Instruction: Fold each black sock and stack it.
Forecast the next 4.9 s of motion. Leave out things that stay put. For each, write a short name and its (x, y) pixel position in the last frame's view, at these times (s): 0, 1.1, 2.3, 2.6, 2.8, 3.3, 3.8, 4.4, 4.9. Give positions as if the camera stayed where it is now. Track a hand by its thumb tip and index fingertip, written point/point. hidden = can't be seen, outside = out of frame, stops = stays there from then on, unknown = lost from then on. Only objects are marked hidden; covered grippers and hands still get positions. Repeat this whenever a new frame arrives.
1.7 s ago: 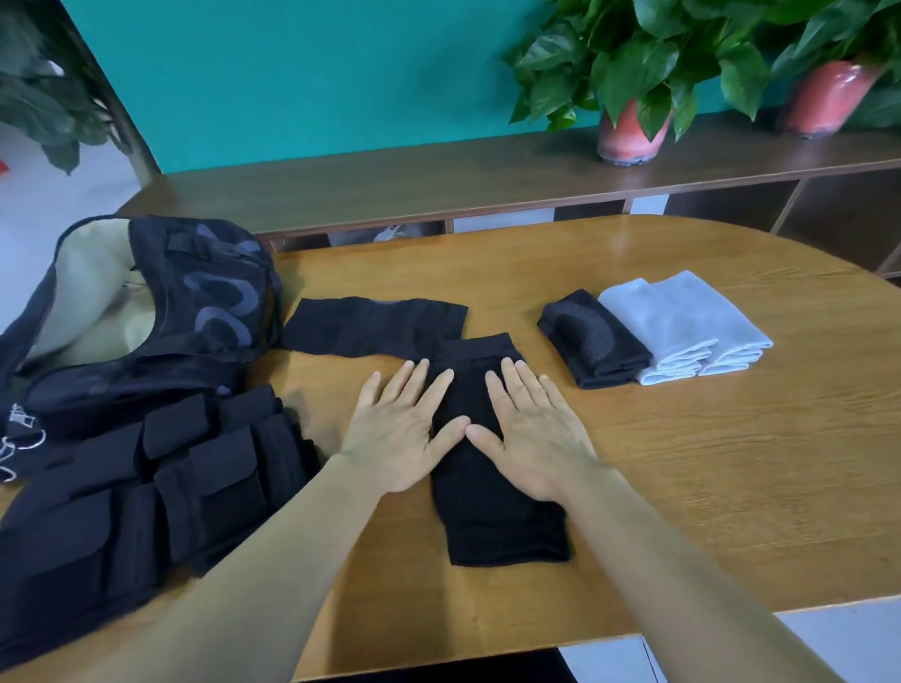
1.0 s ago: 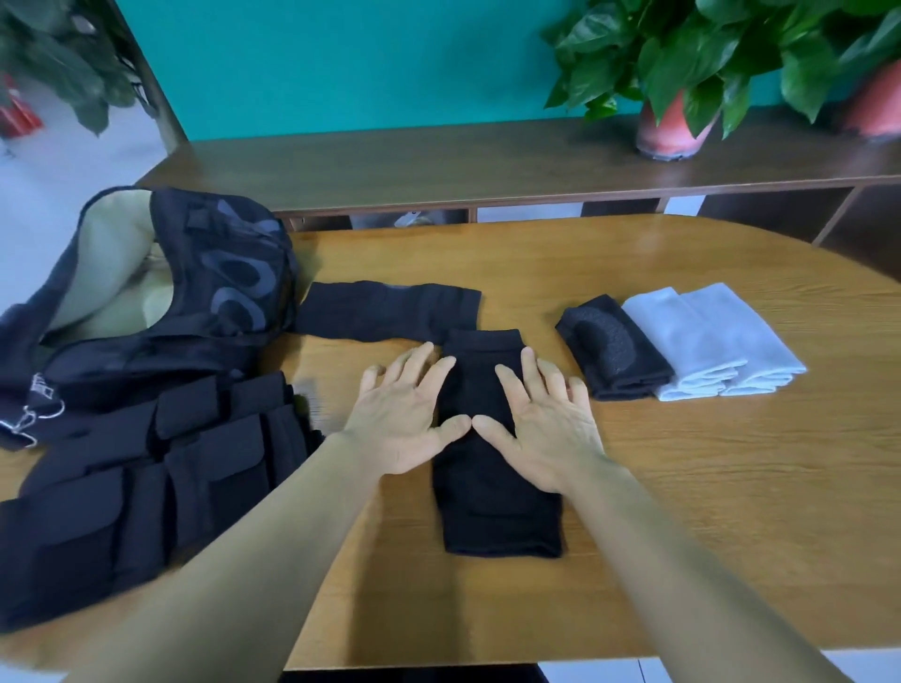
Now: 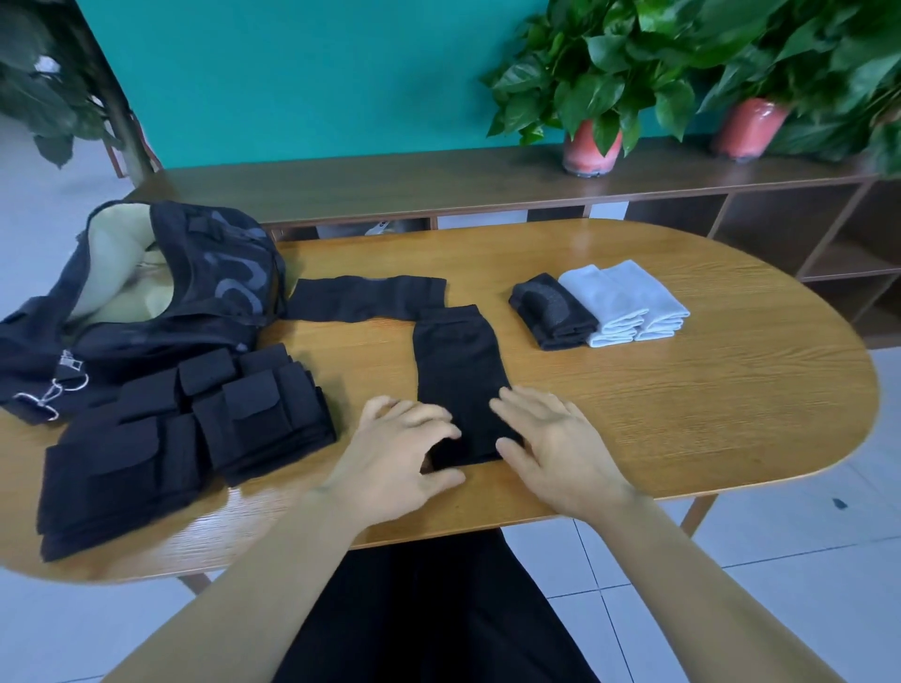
black sock: (463, 383) (460, 365) (460, 362) (468, 372) (470, 382) (472, 387) (463, 381) (461, 392) (451, 392)
left hand: (471, 462)/(464, 426) (442, 376)/(421, 407) (476, 429)/(459, 381) (438, 409)/(430, 377) (427, 405)/(423, 373) (447, 383)/(437, 356) (472, 391)/(461, 375) (433, 406)/(449, 384) (457, 433)/(459, 431)
right hand: (498, 436)/(493, 396) (494, 369)/(506, 389) (488, 424)/(479, 377) (468, 444)/(467, 415) (453, 459)/(452, 430) (513, 386)/(493, 362) (502, 384)/(483, 362) (482, 420)/(491, 411) (537, 428)/(508, 417)

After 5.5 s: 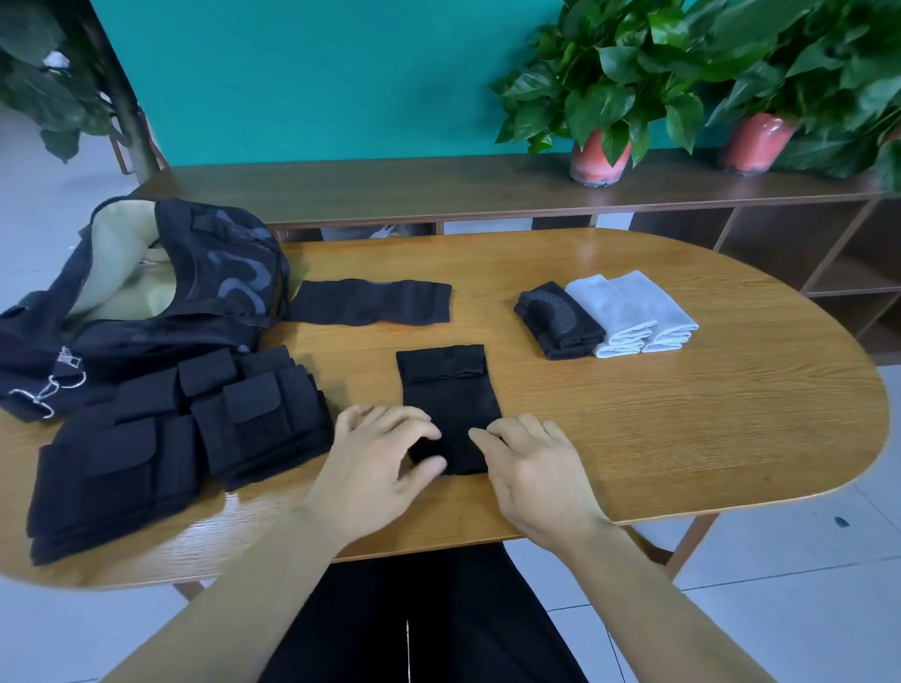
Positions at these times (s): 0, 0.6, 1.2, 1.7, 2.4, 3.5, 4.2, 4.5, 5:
black sock: (450, 407) (455, 396) (455, 395) (453, 395) (452, 392) (452, 385) stops
left hand: (441, 454)/(438, 436) (458, 438)/(453, 427) (443, 395)/(416, 407) (412, 406)/(402, 385) (432, 424)/(446, 381) (420, 374)/(427, 386) (408, 357)/(403, 371) (397, 352)/(401, 336) (444, 394)/(432, 360)
right hand: (505, 456)/(481, 438) (485, 426)/(486, 410) (488, 397)/(500, 405) (500, 404)/(519, 385) (466, 443)/(473, 390) (485, 372)/(475, 374) (489, 352)/(502, 366) (506, 340)/(515, 335) (459, 400)/(454, 357)

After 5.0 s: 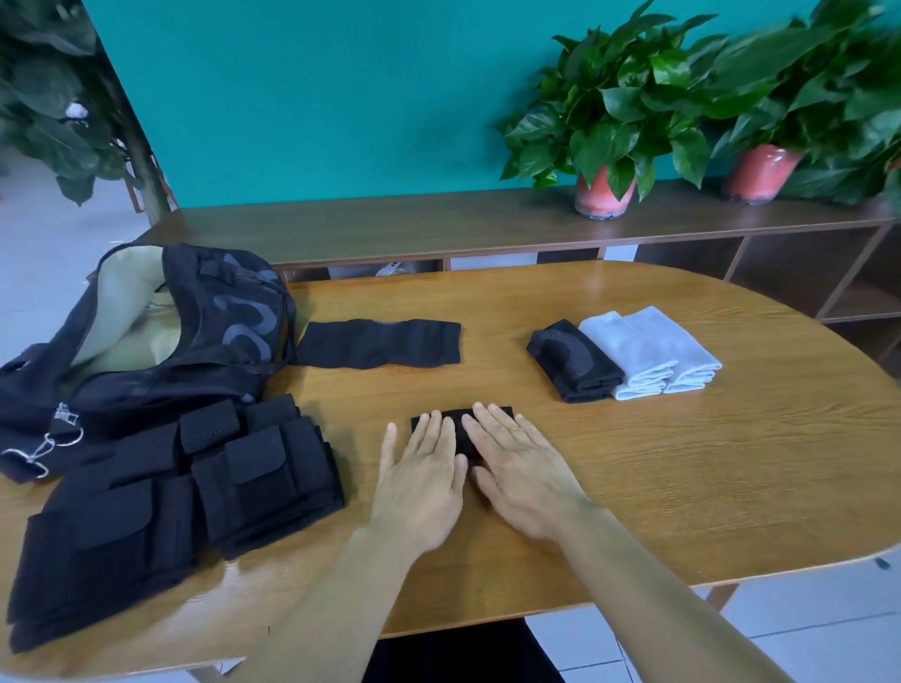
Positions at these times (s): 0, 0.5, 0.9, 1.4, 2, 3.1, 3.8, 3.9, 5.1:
black sock: (463, 430) (459, 440) (496, 416) (511, 391) (519, 356) (521, 364) stops
black sock: (379, 342) (379, 342) (379, 342) (379, 342) (379, 342) (407, 357) (433, 433) (439, 433) (448, 473)
left hand: (457, 445)/(444, 407) (434, 438)/(428, 421) (484, 452)/(497, 411) (497, 410)/(499, 379) (502, 370)/(510, 344) (384, 431)/(368, 377) (396, 463)/(409, 398) (422, 461)/(424, 408) (433, 495)/(420, 444)
right hand: (474, 452)/(466, 404) (483, 442)/(477, 411) (513, 467)/(531, 435) (520, 435)/(522, 430) (538, 403)/(530, 385) (454, 412)/(433, 391) (502, 499)/(461, 460) (518, 463)/(483, 423) (475, 446)/(477, 419)

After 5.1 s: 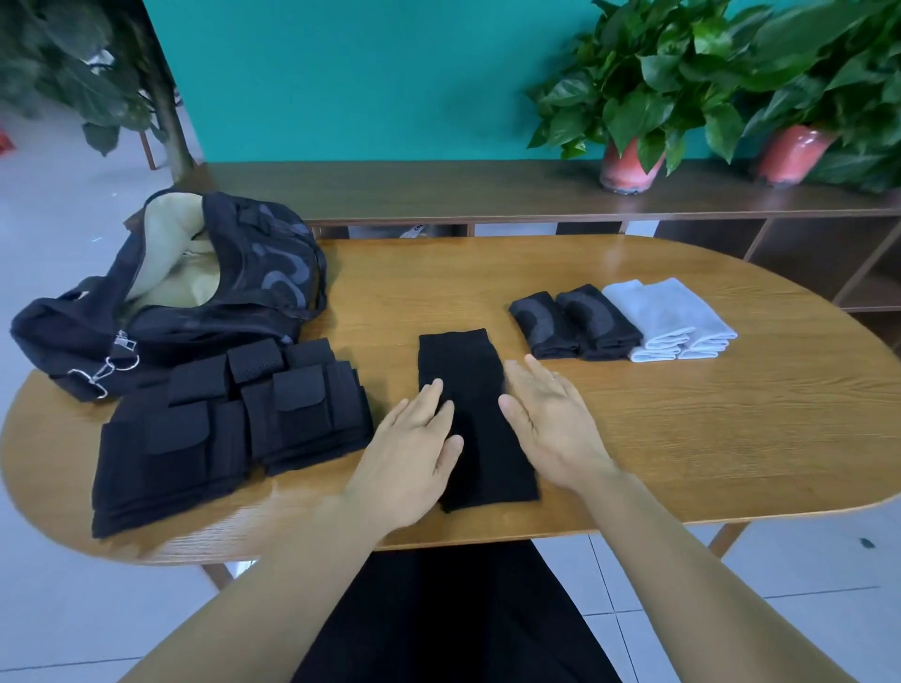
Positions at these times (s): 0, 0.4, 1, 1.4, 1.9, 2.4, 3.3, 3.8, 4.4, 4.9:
black sock: (473, 417) (473, 425) (471, 423) (472, 412) (467, 408) (466, 400) (463, 391) (465, 391) (473, 402) (469, 391)
left hand: (464, 428)/(451, 387) (466, 391)/(446, 351) (461, 391)/(436, 351) (470, 446)/(474, 415) (448, 472)/(452, 477) (442, 424)/(419, 453) (434, 479)/(455, 425) (466, 458)/(442, 404) (452, 449)/(450, 416) (491, 416)/(477, 412)
right hand: (504, 389)/(503, 369) (457, 368)/(463, 340) (469, 369)/(485, 340) (504, 420)/(496, 388) (515, 499)/(493, 442) (503, 416)/(508, 427) (492, 454)/(485, 420) (487, 472)/(486, 431) (509, 407)/(487, 395) (526, 407)/(504, 379)

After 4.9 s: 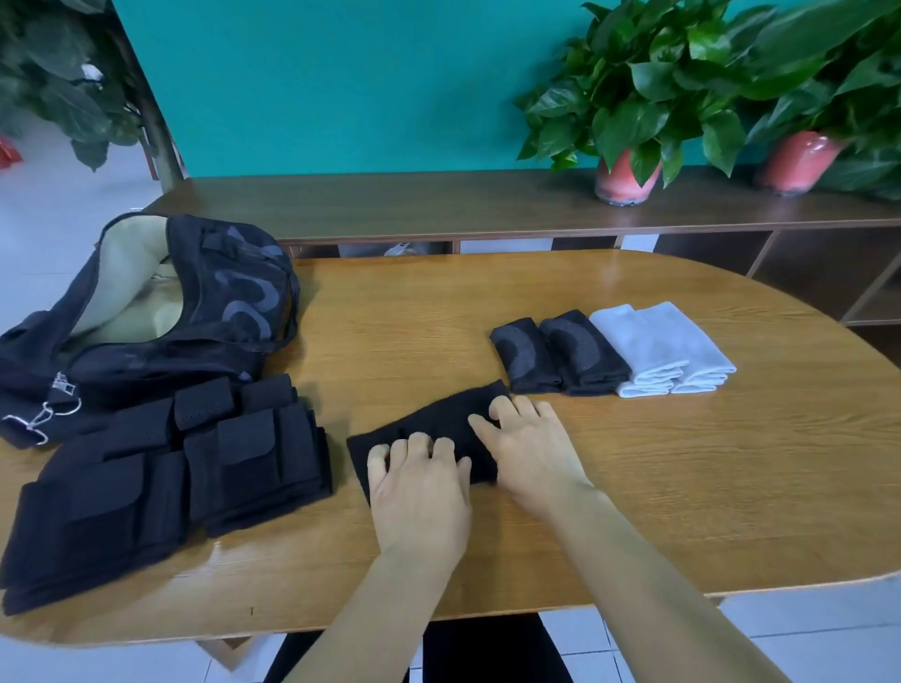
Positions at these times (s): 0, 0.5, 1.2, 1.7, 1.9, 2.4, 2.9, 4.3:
black sock: (439, 432) (468, 453) (458, 456) (464, 477) (458, 477) (456, 451) (465, 445) (467, 441)
left hand: (461, 463)/(446, 457) (448, 462)/(462, 434) (466, 499)/(458, 466) (460, 542)/(460, 515) (465, 566)/(468, 535) (438, 474)/(433, 455) (438, 443)/(428, 453) (431, 504)/(450, 475)
right hand: (500, 451)/(478, 419) (535, 512)/(508, 477) (544, 514)/(511, 478) (545, 554)/(507, 504) (539, 546)/(495, 507) (502, 473)/(512, 498) (499, 444)/(510, 455) (483, 502)/(501, 466)

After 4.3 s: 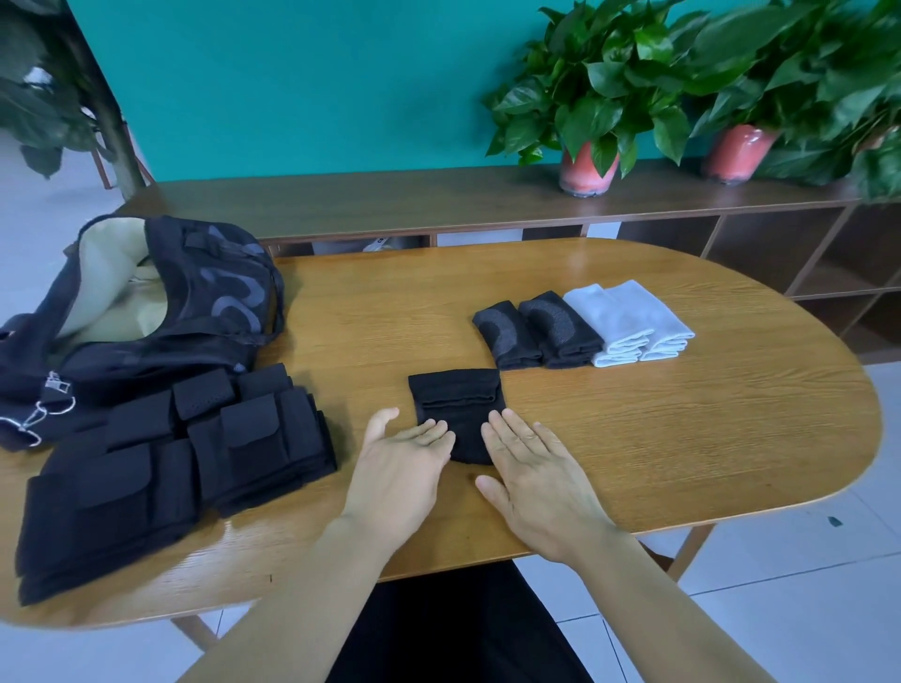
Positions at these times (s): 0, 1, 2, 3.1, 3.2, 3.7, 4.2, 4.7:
black sock: (460, 413) (469, 422) (463, 412) (458, 416) (459, 416) (459, 417) (469, 411) (506, 345)
left hand: (429, 474)/(447, 446) (433, 413)/(429, 432) (407, 389)/(404, 366) (421, 400)/(405, 430) (425, 402)/(408, 429) (427, 404)/(415, 417) (431, 395)/(432, 390) (474, 324)/(494, 301)
right hand: (480, 463)/(492, 434) (507, 416)/(502, 426) (517, 379)/(517, 366) (484, 390)/(492, 376) (483, 393)/(493, 381) (484, 396)/(493, 383) (498, 395)/(507, 381) (544, 350)/(538, 351)

